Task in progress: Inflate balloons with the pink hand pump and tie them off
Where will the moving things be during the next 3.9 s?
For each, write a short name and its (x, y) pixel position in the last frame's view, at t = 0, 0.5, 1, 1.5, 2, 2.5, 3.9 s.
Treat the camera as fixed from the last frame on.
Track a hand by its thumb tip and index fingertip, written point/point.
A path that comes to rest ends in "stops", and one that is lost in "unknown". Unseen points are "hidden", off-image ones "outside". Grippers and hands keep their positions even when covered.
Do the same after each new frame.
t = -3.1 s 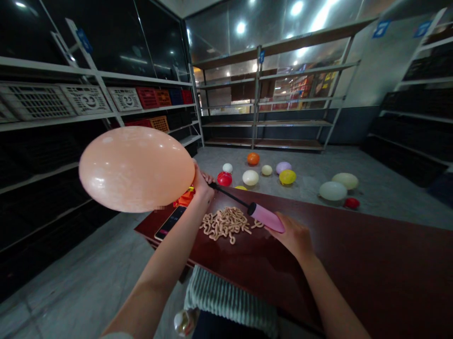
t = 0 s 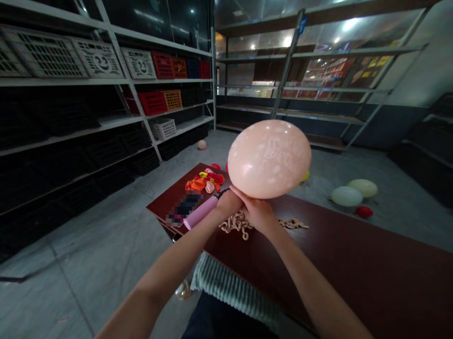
peach birthday balloon: (270, 158) (299, 166) (281, 154) (298, 166) (309, 170) (310, 176) (308, 176)
beige string tie: hidden hidden hidden hidden hidden (264, 213) (298, 207)
right hand: (245, 204)/(232, 186) (283, 216)/(279, 206) (283, 205)/(274, 203) (290, 205)/(285, 205) (296, 205)/(292, 203) (302, 204)/(297, 203) (302, 206)/(299, 206)

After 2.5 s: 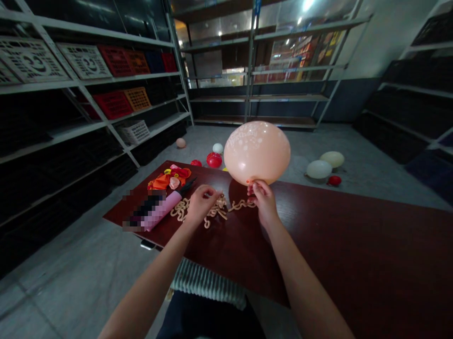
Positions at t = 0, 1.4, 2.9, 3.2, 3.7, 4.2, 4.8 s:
peach birthday balloon: (257, 153) (254, 154) (256, 128) (260, 135) (254, 141) (251, 136) (251, 141)
beige string tie: (219, 200) (248, 187) (233, 156) (242, 159) (253, 150) (257, 156) (257, 156)
left hand: (220, 191)/(216, 197) (255, 186)/(263, 181) (236, 139)/(241, 141) (247, 144)/(251, 146) (241, 143)/(243, 152) (255, 160)/(258, 155) (250, 154)/(249, 158)
right hand: (252, 183)/(251, 183) (252, 184)/(252, 185) (233, 163)/(235, 164) (239, 164)/(242, 155) (265, 152)/(272, 155) (255, 154)/(262, 158) (265, 144)/(267, 162)

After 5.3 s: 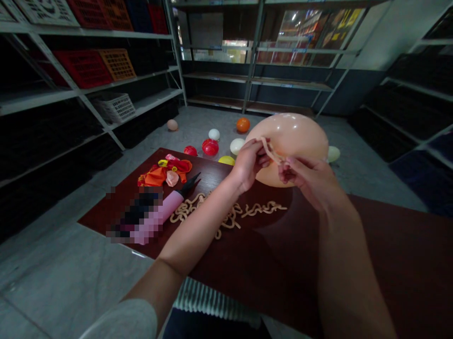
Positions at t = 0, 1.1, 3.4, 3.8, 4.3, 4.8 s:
peach birthday balloon: (287, 147) (273, 138) (294, 126) (284, 129) (304, 133) (290, 134)
beige string tie: (272, 153) (290, 168) (282, 142) (283, 149) stops
left hand: (267, 139)/(268, 143) (293, 164)/(296, 163) (286, 149)/(288, 145) (277, 151)/(282, 152) (276, 153)/(282, 157) (279, 150)/(278, 158)

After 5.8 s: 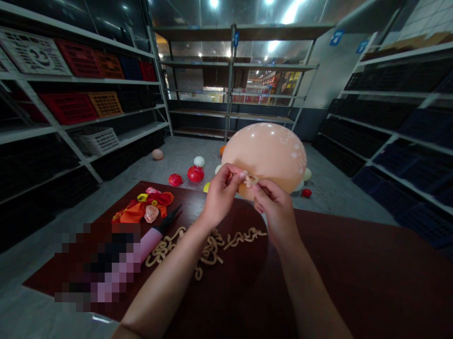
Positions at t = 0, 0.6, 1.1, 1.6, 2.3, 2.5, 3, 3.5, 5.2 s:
peach birthday balloon: (265, 158) (273, 156) (273, 154) (267, 154) (273, 154) (268, 151) (263, 138) (230, 167) (230, 167)
pink hand pump: (132, 261) (132, 261) (132, 261) (132, 261) (132, 261) (132, 261) (132, 261) (132, 261) (169, 243)
beige string tie: (250, 180) (243, 179) (239, 179) (230, 181) (239, 183) (236, 182) (248, 157) hidden hidden
small peach-pink balloon: (151, 214) (151, 214) (151, 214) (151, 214) (151, 214) (151, 214) (151, 214) (151, 214) (139, 200)
left hand: (245, 172)/(244, 177) (234, 164)/(236, 168) (229, 163)/(231, 170) unknown
right hand: (252, 184)/(249, 188) (247, 186)/(245, 192) (248, 188)/(246, 199) (241, 193)/(241, 204) (251, 192)/(252, 204) (251, 192)/(251, 205) (266, 182)/(260, 174) (254, 193)/(243, 193) (170, 250)/(171, 228)

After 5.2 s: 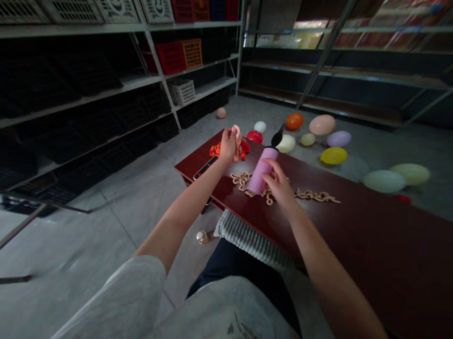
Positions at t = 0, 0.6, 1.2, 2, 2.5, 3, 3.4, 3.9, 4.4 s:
pink hand pump: (263, 169) (322, 177) (310, 189) (312, 192) (312, 191) (313, 190) (307, 189) (305, 193) (302, 194)
small peach-pink balloon: (236, 137) (287, 156) (262, 146) (267, 144) (274, 146) (277, 148) (273, 147) (265, 148) (266, 150)
left hand: (235, 128)/(238, 130) (287, 152)/(291, 146) (266, 147)/(257, 136) (275, 143)/(265, 130) (282, 147)/(271, 133) (287, 147)/(275, 135) (281, 146)/(274, 153) (273, 143)/(288, 144) (278, 140)/(279, 153)
right hand: (263, 174)/(261, 162) (326, 180)/(324, 169) (319, 190)/(304, 179) (320, 194)/(307, 181) (321, 191)/(306, 178) (320, 191)/(308, 178) (315, 192)/(304, 178) (311, 194)/(298, 181) (305, 197)/(302, 178)

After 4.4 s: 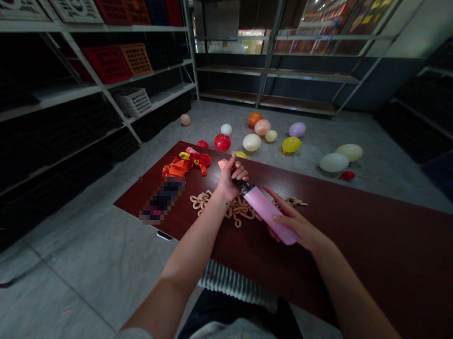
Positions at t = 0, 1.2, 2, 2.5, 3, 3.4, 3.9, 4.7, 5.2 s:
pink hand pump: (268, 213) (284, 209) (313, 204) (313, 206) (306, 208) (305, 210) (270, 213) (285, 211) (287, 208)
small peach-pink balloon: (222, 165) (189, 149) (245, 70) (240, 111) (241, 121) (257, 152) (200, 177) (193, 149) (229, 161)
left hand: (233, 152)/(236, 168) (213, 141)/(221, 164) (269, 74)/(271, 119) (262, 77)/(264, 123) (255, 121)/(259, 156) (277, 154)/(280, 181) (218, 168)/(221, 187) (211, 141)/(225, 169) (247, 157)/(255, 180)
right hand: (271, 215)/(267, 189) (294, 220)/(290, 201) (298, 215)/(304, 197) (297, 216)/(303, 197) (297, 218)/(302, 200) (300, 220)/(304, 203) (281, 222)/(280, 204) (285, 220)/(290, 202) (288, 220)/(292, 200)

